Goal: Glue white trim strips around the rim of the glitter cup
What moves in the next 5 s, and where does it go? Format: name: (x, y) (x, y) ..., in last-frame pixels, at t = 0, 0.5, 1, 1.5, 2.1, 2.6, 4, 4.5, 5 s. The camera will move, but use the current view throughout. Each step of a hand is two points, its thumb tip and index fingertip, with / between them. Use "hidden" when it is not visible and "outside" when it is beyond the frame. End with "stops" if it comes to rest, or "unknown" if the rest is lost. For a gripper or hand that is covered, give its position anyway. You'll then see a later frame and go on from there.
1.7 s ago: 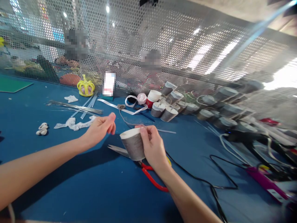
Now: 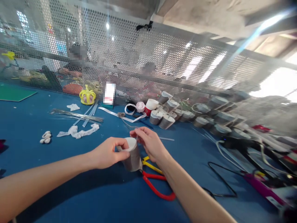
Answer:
silver glitter cup with white rim: (132, 155) (136, 164) (128, 143) (127, 142) (127, 142) (127, 142) (128, 143) stops
blue hot glue gun: (148, 137) (147, 137) (146, 137) (160, 130) (151, 144) (151, 144) (154, 142) (155, 140) (154, 137)
thin gray trim strip: (128, 125) (106, 129) (114, 125) stops
left hand: (130, 153)/(127, 157) (131, 157)/(127, 155) (125, 143)/(121, 145) (123, 142)/(119, 144) stops
right hand: (134, 128)/(135, 133) (111, 121)/(116, 125) (152, 144)/(157, 146) (153, 139)/(154, 142) (145, 151)/(148, 156) (147, 150)/(146, 153) (147, 149)/(158, 161) (148, 147)/(156, 158) (147, 144)/(152, 153)

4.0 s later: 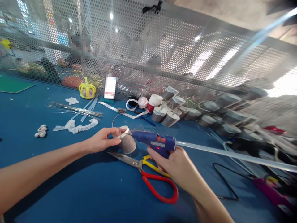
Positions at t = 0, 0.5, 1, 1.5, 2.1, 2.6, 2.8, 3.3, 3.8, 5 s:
silver glitter cup with white rim: (127, 141) (127, 141) (127, 142) (127, 141) (126, 141) (127, 141) (127, 142) (124, 142) (125, 145) (127, 151)
blue hot glue gun: (157, 141) (158, 139) (156, 136) (157, 140) (151, 146) (155, 134) (158, 129) (151, 130) (153, 135) (153, 135)
left hand: (121, 140)/(116, 141) (121, 141)/(116, 142) (121, 141)/(116, 142) (121, 141)/(116, 141) (121, 140)/(116, 141) (121, 141)/(116, 142) (121, 141)/(116, 142) (120, 145)/(118, 146) (120, 148)/(120, 150) (125, 142)/(127, 144)
right hand: (148, 148)/(160, 163) (149, 146)/(157, 159) (149, 143)/(153, 153) (148, 149)/(159, 162) (144, 153)/(152, 161) (147, 142)/(150, 150) (151, 136)/(154, 141) (150, 133)/(155, 140) (122, 131)/(122, 141) (142, 136)/(139, 136)

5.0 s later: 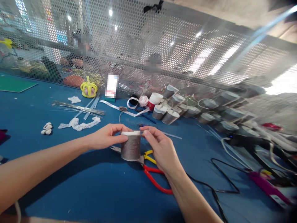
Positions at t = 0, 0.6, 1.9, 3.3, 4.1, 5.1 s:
silver glitter cup with white rim: (131, 146) (132, 148) (132, 140) (128, 137) (126, 142) (130, 144)
thin gray trim strip: (120, 118) (123, 118) (124, 118) (125, 117) (124, 119) (128, 117)
left hand: (129, 137)/(130, 139) (130, 139)/(128, 143) (127, 129)/(132, 133) (132, 141)/(124, 119) (126, 139)/(127, 140) (128, 139)/(125, 139)
right hand: (145, 131)/(142, 132) (144, 131)/(145, 136) (145, 129)/(146, 133) (141, 135)/(143, 139) (136, 135)/(139, 138) (138, 107)/(138, 115)

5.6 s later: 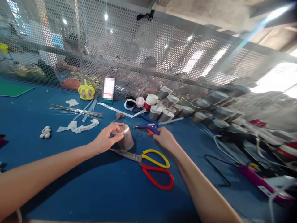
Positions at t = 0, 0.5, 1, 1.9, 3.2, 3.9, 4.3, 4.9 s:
blue hot glue gun: (149, 128) (155, 134) (149, 141) (152, 138) (153, 136) (150, 141) (153, 135) (153, 136)
right hand: (153, 135)/(155, 133) (145, 141)/(145, 143) (144, 145)/(142, 147) (148, 149)/(142, 146) (149, 144)/(146, 148) (147, 151)/(142, 149) (144, 141)/(152, 150) (145, 142)/(153, 153)

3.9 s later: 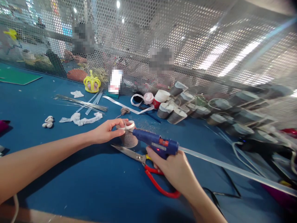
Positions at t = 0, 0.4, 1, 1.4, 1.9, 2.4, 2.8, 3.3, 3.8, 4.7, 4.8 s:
silver glitter cup with white rim: (129, 135) (130, 135) (130, 135) (130, 134) (128, 135) (127, 135) (127, 135) (132, 142) (133, 144) (132, 148) (132, 147)
blue hot glue gun: (158, 142) (163, 136) (162, 137) (165, 130) (159, 129) hidden hidden hidden (162, 132) stops
thin gray trim strip: (118, 116) (119, 116) (119, 116) (119, 116) (118, 116) (117, 116) (123, 118) (137, 121) (143, 126) stops
right hand: (153, 153)/(148, 150) (151, 141)/(160, 153) (151, 143)/(160, 156) (157, 136)/(159, 139) (155, 131)/(159, 139) (136, 123)/(134, 127) (127, 121)/(128, 125) (150, 125)/(148, 125) (151, 130)/(149, 130) (148, 135)/(150, 136) (149, 134)/(150, 135)

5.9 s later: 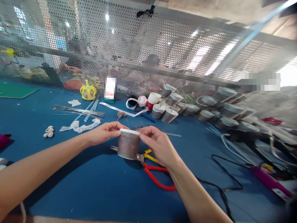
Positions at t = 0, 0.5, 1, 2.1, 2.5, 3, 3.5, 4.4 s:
silver glitter cup with white rim: (129, 144) (126, 142) (125, 140) (133, 142) (137, 145) (133, 138) (131, 136) (131, 134)
blue hot glue gun: (154, 131) (154, 131) (154, 131) hidden hidden (151, 132) (161, 125) (156, 136)
thin gray trim strip: (138, 128) (136, 127) (136, 126) (135, 119) (123, 119) (115, 120) stops
left hand: (122, 132)/(127, 132) (129, 141)/(131, 134) (132, 137)/(130, 137) (133, 140)/(132, 143) (136, 138)/(133, 140) (132, 134)/(128, 136) (129, 133)/(127, 135) (128, 132)/(125, 134)
right hand: (140, 135)/(145, 136) (136, 137)/(140, 139) (134, 136)/(139, 138) (144, 120)/(146, 122) (115, 106)/(115, 103) (154, 135)/(161, 136) (155, 132)/(157, 133) (149, 141)/(156, 149)

